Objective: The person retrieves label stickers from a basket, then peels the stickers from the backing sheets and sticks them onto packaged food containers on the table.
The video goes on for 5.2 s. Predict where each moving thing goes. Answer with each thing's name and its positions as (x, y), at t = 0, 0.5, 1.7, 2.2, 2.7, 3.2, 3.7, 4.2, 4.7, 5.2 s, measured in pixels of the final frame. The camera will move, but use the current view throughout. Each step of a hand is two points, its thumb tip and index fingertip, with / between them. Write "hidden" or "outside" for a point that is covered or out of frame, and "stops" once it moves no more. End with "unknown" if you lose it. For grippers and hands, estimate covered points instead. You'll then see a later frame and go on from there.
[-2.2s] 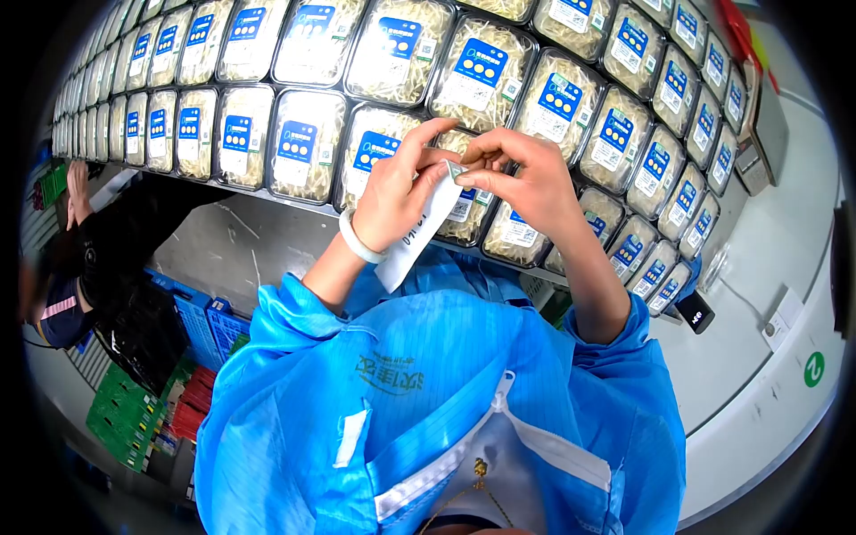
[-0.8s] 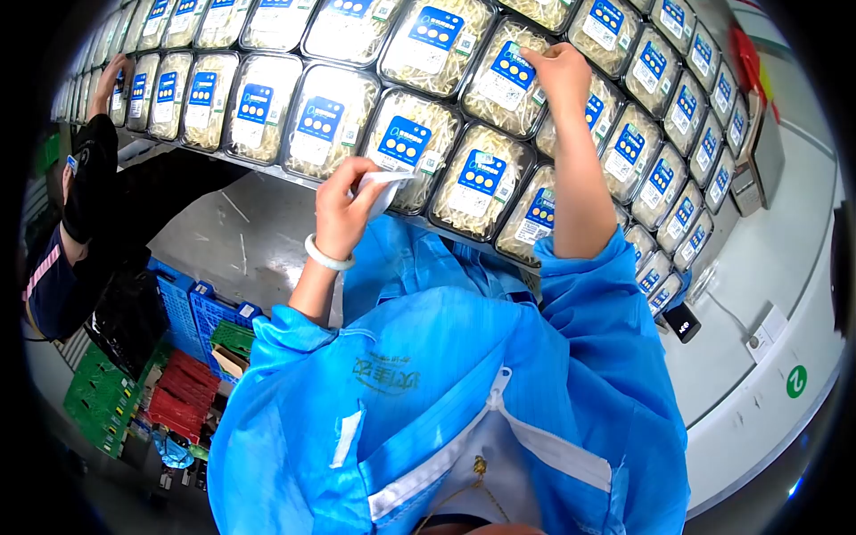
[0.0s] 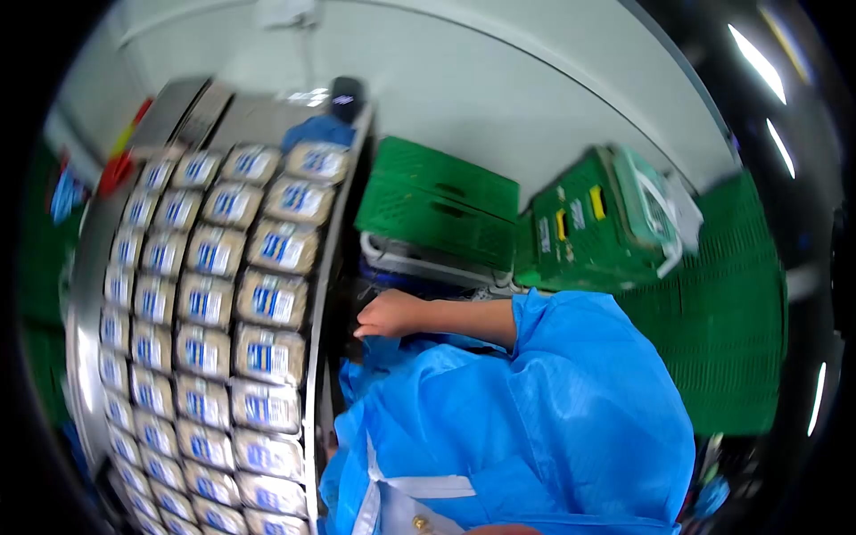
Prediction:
large sheet of green stickers: hidden (669, 187) (709, 174) (664, 169) (633, 209) (625, 297) (545, 451) outside outside (223, 527)
left hand: (312, 414)/(315, 410) (375, 342)/(374, 341) (507, 262)/(502, 256) (641, 211)/(638, 198) (602, 225)/(605, 210) (584, 292)/(585, 282) (504, 425)/(498, 425) (414, 518)/(408, 522) outside (249, 507)/(240, 508)
right hand: (360, 334)/(376, 324) (584, 205)/(581, 205) (690, 185)/(691, 182) (643, 209)/(635, 202) (605, 223)/(599, 218) (584, 287)/(581, 280) (514, 411)/(505, 401) (429, 501)/(410, 500) (297, 509)/(274, 509) (238, 498)/(227, 500)

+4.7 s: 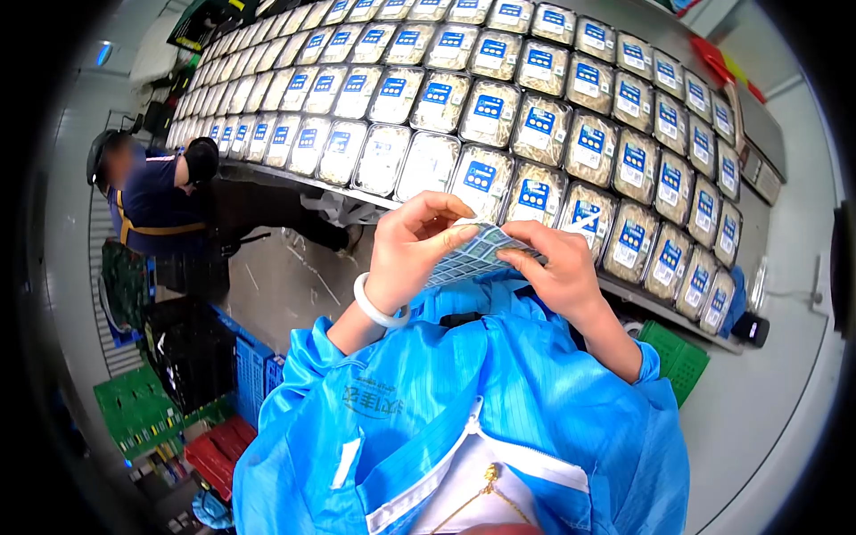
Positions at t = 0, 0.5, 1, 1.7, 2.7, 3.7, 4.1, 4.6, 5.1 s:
large sheet of green stickers: (471, 257) (503, 186) (478, 189) (420, 192) (381, 153) (359, 115) (369, 112) (378, 106) (403, 86)
left hand: (472, 231)/(467, 211) (492, 183)/(493, 170) (471, 185)/(472, 184) (390, 172)/(392, 175) (380, 138)/(390, 131) (365, 89)/(363, 89) (367, 86)/(364, 89) (390, 78)/(390, 80) (409, 67)/(404, 77)
right hand: (502, 260)/(506, 229) (515, 179)/(515, 163) (494, 181)/(490, 166) (485, 163)/(487, 164) (394, 150)/(405, 147) (390, 107)/(398, 93) (402, 104)/(412, 89) (402, 98)/(415, 74) (435, 69)/(439, 61)

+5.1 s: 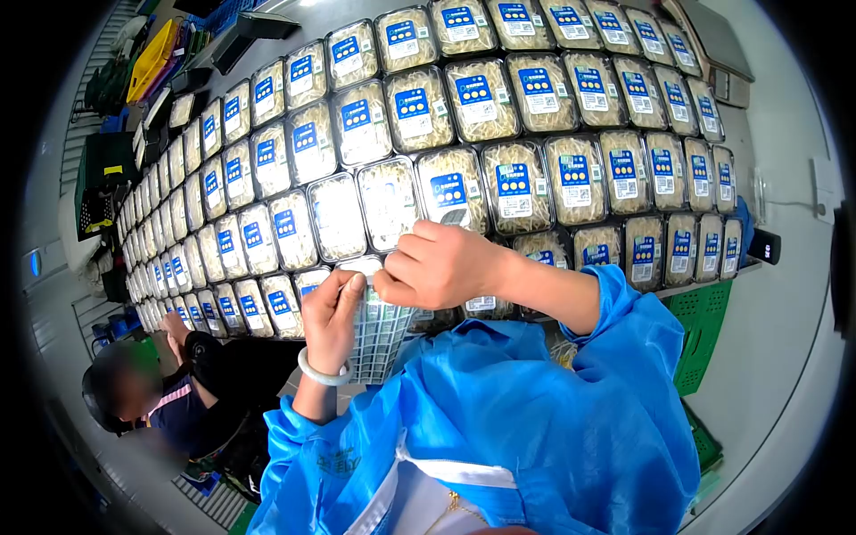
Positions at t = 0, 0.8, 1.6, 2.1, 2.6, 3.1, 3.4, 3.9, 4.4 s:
large sheet of green stickers: (379, 328) (383, 246) (375, 232) (365, 235) (359, 238) (335, 224) (329, 229) (344, 228) (348, 238)
small green sticker: hidden hidden (515, 77) (455, 72) (436, 63) (397, 95) (383, 94) stops
left hand: (359, 277)/(361, 287) (332, 211)/(337, 224) (330, 209)/(334, 221) (329, 217)/(333, 228) (323, 220)/(328, 229) (297, 207)/(301, 214) (289, 193)/(285, 187) (323, 196)/(315, 194) (330, 191)/(325, 190)
right hand: (398, 279)/(398, 271) (421, 146)/(417, 140) (511, 62)/(517, 67) (462, 77)/(458, 64) (434, 66)/(441, 64) (390, 94)/(408, 78) (337, 189)/(340, 175) (352, 194)/(349, 175) (369, 189)/(366, 173)

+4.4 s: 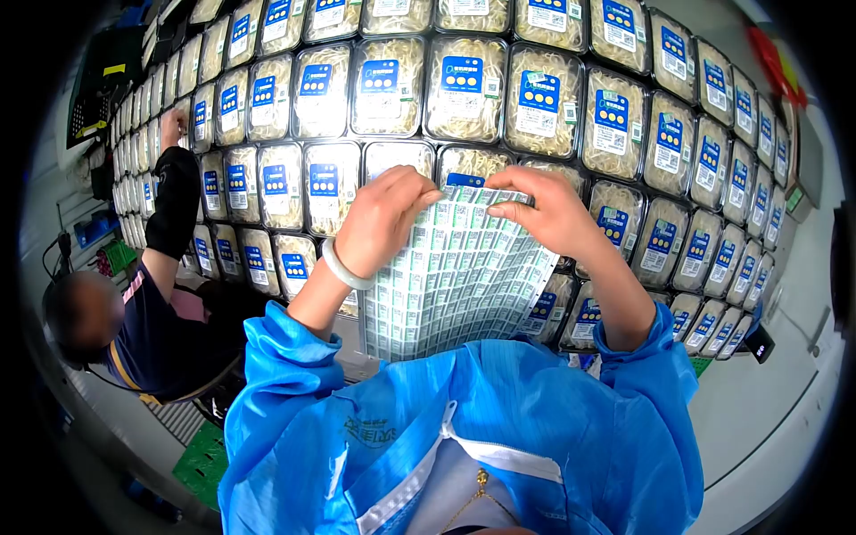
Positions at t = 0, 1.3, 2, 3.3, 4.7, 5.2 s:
large sheet of green stickers: (448, 274) (464, 255) (480, 221) (447, 221) (452, 240) (423, 316)
small green sticker: hidden hidden (680, 38) outside stops
left hand: (434, 198)/(427, 193) (443, 166)/(443, 179) (441, 159)/(434, 170) (426, 162)/(423, 167) (444, 186)/(442, 167) (419, 270)/(414, 265)
right hand: (491, 215)/(488, 187) (479, 188)/(477, 172) (680, 33)/(682, 39) (470, 160)/(462, 138) (466, 185)/(469, 167) (472, 265)/(463, 246)

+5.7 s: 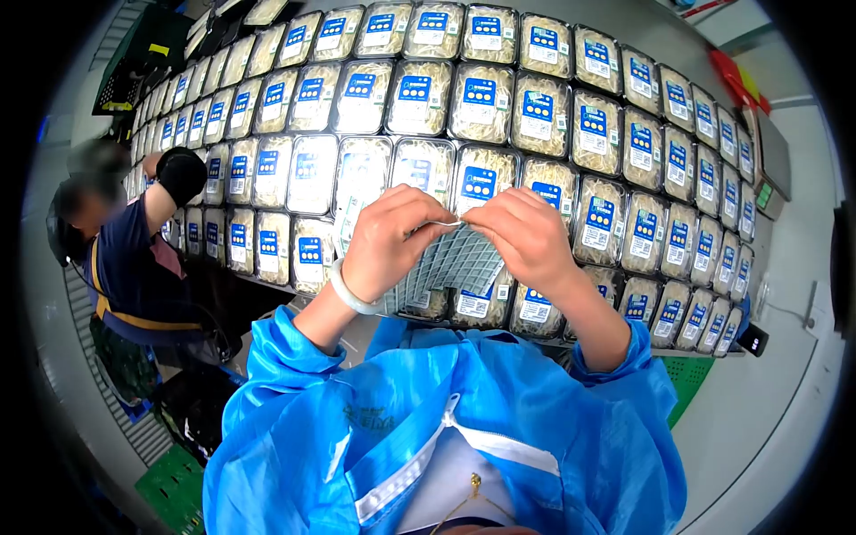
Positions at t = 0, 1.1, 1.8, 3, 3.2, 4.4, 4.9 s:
large sheet of green stickers: (435, 261) (282, 249) (294, 231) (325, 213) (332, 213) (323, 214) (322, 215)
small green sticker: hidden hidden (313, 164) (393, 107) (467, 86) hidden (465, 78)
left hand: (440, 229)/(446, 217) (287, 200)/(282, 197) (319, 174)/(316, 180) (332, 169)/(331, 173) (338, 172)/(335, 177) (328, 177)/(328, 181) (322, 179)/(321, 183)
right hand: (479, 228)/(474, 215) (336, 205)/(335, 188) (333, 172)/(325, 155) (405, 99)/(413, 98) (470, 77)/(479, 82) (357, 63)/(367, 58) (361, 70)/(363, 62)

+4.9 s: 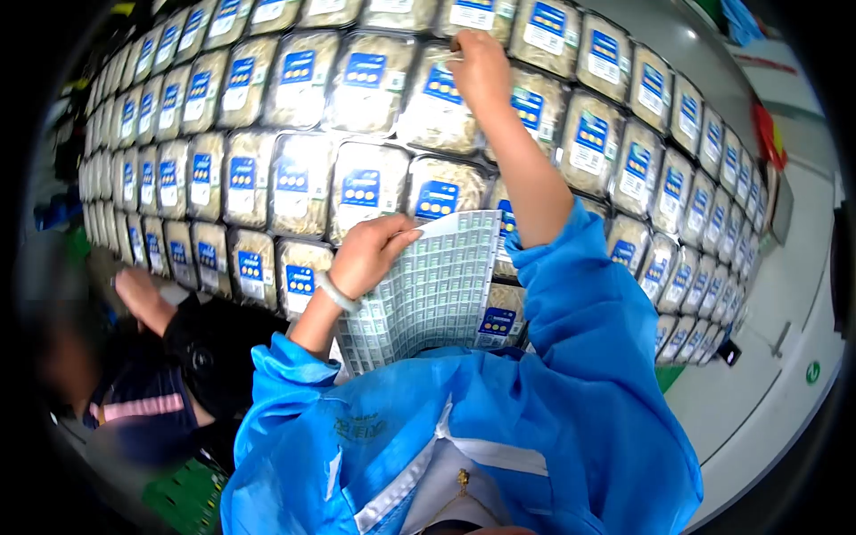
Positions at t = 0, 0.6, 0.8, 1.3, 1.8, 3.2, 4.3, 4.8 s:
large sheet of green stickers: (421, 288) (441, 299) (442, 308) (445, 319) (441, 321) (426, 344) (410, 432) (359, 453)
small green sticker: (448, 62) (539, 103) (539, 103) (539, 103) (539, 103) hidden hidden hidden
left hand: (416, 235)/(409, 235) (431, 249)/(424, 246) (440, 259)/(431, 255) (469, 269)/(469, 260) (465, 272)/(465, 265) (391, 310)/(396, 304) (370, 422)/(367, 421) (315, 443)/(312, 444)
right hand: (453, 60)/(459, 51) (626, 163)/(649, 153) (513, 244)/(516, 206) (489, 271)/(493, 252) (503, 273)/(503, 248) (499, 338)/(490, 331) (463, 381)/(460, 372) (477, 376)/(481, 362)

